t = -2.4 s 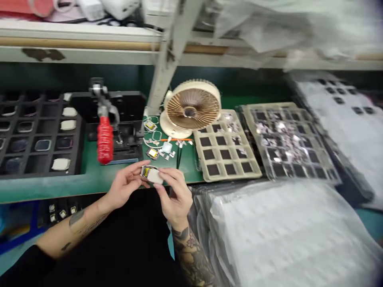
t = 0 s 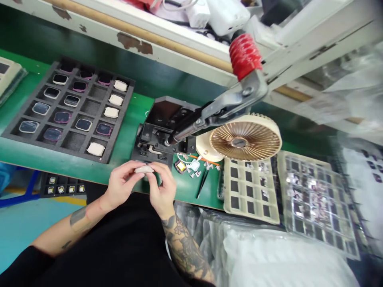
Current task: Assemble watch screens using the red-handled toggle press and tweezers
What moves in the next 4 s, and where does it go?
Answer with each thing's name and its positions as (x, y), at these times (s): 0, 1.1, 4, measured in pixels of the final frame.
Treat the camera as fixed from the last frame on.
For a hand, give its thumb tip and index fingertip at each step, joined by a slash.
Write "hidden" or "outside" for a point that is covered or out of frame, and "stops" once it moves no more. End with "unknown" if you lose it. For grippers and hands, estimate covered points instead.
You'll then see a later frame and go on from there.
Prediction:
watch case with white-covered screen: (144, 169) (138, 163) hidden
left hand: (143, 174)/(145, 166) (139, 168)/(140, 160) (123, 153)/(130, 149)
right hand: (149, 172)/(147, 166) (156, 156)/(148, 148) (209, 191)/(204, 181)

